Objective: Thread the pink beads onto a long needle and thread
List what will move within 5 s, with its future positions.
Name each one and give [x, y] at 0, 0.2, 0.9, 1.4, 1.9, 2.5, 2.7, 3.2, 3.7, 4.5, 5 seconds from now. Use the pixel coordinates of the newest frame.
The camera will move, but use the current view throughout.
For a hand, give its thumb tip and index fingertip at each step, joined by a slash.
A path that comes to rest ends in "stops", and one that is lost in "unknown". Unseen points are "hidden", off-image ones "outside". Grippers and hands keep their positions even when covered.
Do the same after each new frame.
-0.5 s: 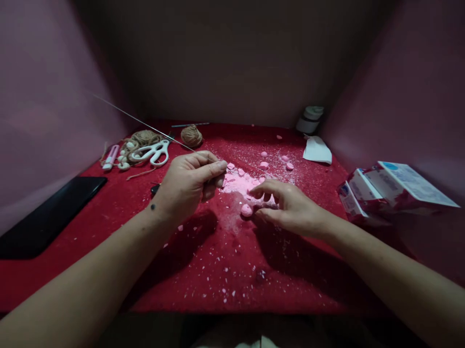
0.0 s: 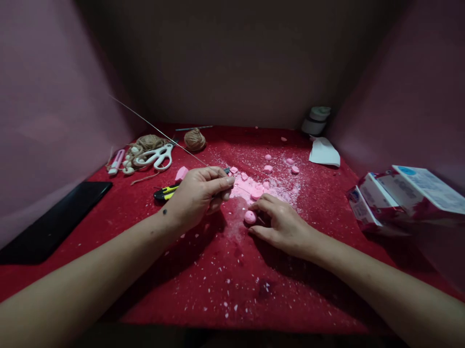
long thin needle: [167, 136] [162, 147] [150, 144] [159, 179] [164, 204] [166, 196] [167, 190] [167, 208] [170, 186] [195, 203] [198, 206]
round pink bead: [250, 217] [250, 220] [256, 219] stops
left hand: [237, 181]/[226, 189] [231, 183]/[222, 190] [238, 198]/[231, 209] [243, 208]/[242, 217] [246, 216]/[246, 225] [245, 211]/[246, 220] [240, 207]/[242, 218] [243, 214]/[246, 222] [245, 212]/[245, 224] [244, 215]/[247, 225] [247, 217]/[250, 226]
right hand: [252, 225]/[252, 220] [252, 220]/[254, 221] [258, 223]/[256, 221] [259, 224]/[257, 223] [259, 225]/[260, 227] [259, 223]/[258, 223] stops

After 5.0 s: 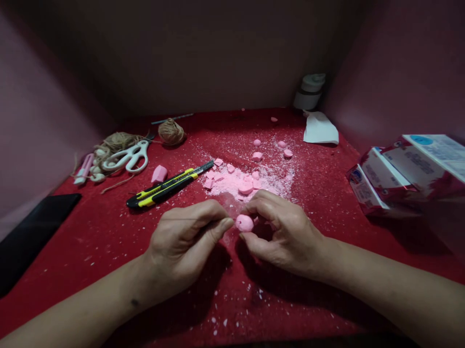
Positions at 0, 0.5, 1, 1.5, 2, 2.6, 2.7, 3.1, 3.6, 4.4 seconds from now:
long thin needle: [160, 219] [122, 261] [123, 206] [129, 245] [128, 237] [120, 253] [164, 220] [88, 181] [88, 199] [92, 163]
round pink bead: [244, 223] [247, 221] [245, 222] [246, 223] [247, 221] [248, 219] [248, 218] [250, 208] [247, 214] [247, 215]
left hand: [227, 222]/[232, 232] [225, 229]/[230, 234] [221, 217]/[223, 230] [226, 231]/[232, 231] [229, 223]/[232, 229] [230, 224]/[234, 230] [230, 220]/[232, 229] [215, 213]/[217, 222] [219, 213]/[222, 228] [235, 213]/[232, 223]
right hand: [248, 226]/[244, 226] [249, 226]/[248, 226] [249, 224]/[242, 220] [252, 225]/[244, 221] [251, 224]/[248, 224] [254, 223]/[246, 222] [253, 222]/[246, 221] [256, 212]/[250, 210] [251, 219]/[245, 214] [249, 217]/[247, 221]

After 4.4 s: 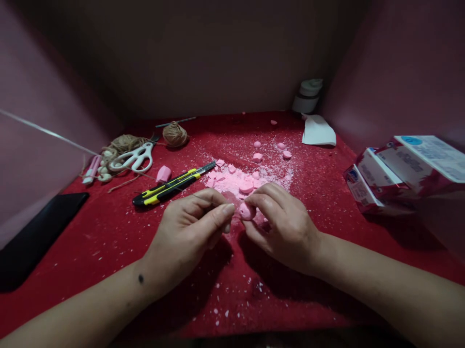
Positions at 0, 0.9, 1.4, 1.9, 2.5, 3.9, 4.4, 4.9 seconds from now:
long thin needle: [109, 159] [108, 202] [118, 215] [117, 158] hidden [116, 187] [109, 145] [189, 145]
round pink bead: [247, 211] [245, 209] [247, 211] [245, 213] [245, 216] [244, 223] [238, 219] [238, 219]
left hand: [236, 208]/[233, 217] [221, 212]/[224, 230] [230, 216]/[235, 223] [231, 212]/[232, 225] [232, 212]/[232, 224] [232, 214]/[234, 214] [233, 206]/[231, 214] [234, 204]/[231, 212]
right hand: [249, 212]/[247, 217] [245, 216]/[241, 208] [250, 218]/[243, 212] [251, 220]/[243, 213] [251, 222]/[243, 218] [246, 226]/[248, 230] [238, 222]/[238, 223] [239, 220]/[240, 219]

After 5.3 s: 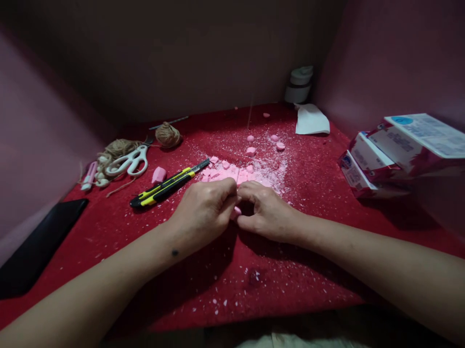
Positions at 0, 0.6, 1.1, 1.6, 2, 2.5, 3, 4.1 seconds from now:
long thin needle: [247, 135] [205, 133] [197, 130] [203, 139] [208, 146] [226, 132] [166, 122] [182, 137]

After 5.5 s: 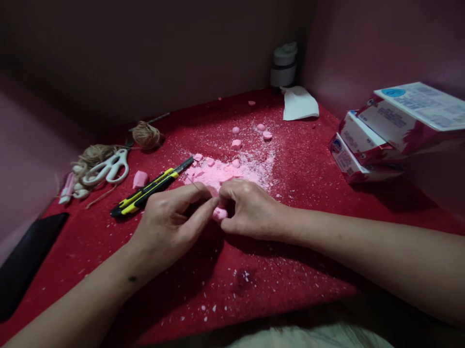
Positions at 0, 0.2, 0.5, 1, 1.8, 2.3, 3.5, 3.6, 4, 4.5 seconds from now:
long thin needle: [127, 155] [119, 151] [118, 172] [178, 184] [149, 165] [125, 149] [179, 152] [133, 133] [235, 112] [165, 137]
left hand: [215, 203]/[215, 212] [213, 205]/[213, 217] [222, 206]/[225, 217] [210, 208]/[208, 222] [213, 210]/[212, 220] [216, 202]/[212, 213] [224, 205]/[224, 215] [220, 203]/[216, 214] [222, 210]/[221, 222] [217, 209]/[210, 225]

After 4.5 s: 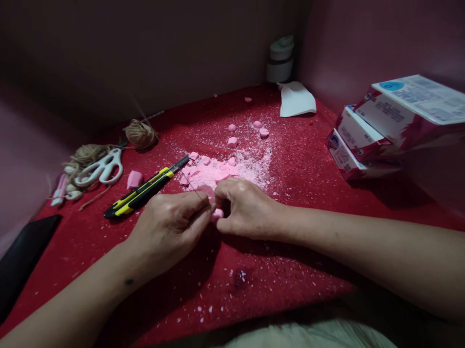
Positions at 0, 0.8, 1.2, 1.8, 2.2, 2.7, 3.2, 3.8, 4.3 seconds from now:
long thin needle: [156, 135] [178, 112] [159, 118] [151, 109] [191, 118] [216, 109] [177, 117] [126, 132] [163, 129]
left hand: [212, 208]/[205, 225] [216, 213]/[211, 227] [210, 204]/[204, 218] [209, 205]/[202, 220] [217, 207]/[216, 217] [219, 210]/[218, 224] [216, 211]/[210, 230] [208, 207]/[205, 216] [207, 203]/[204, 214]

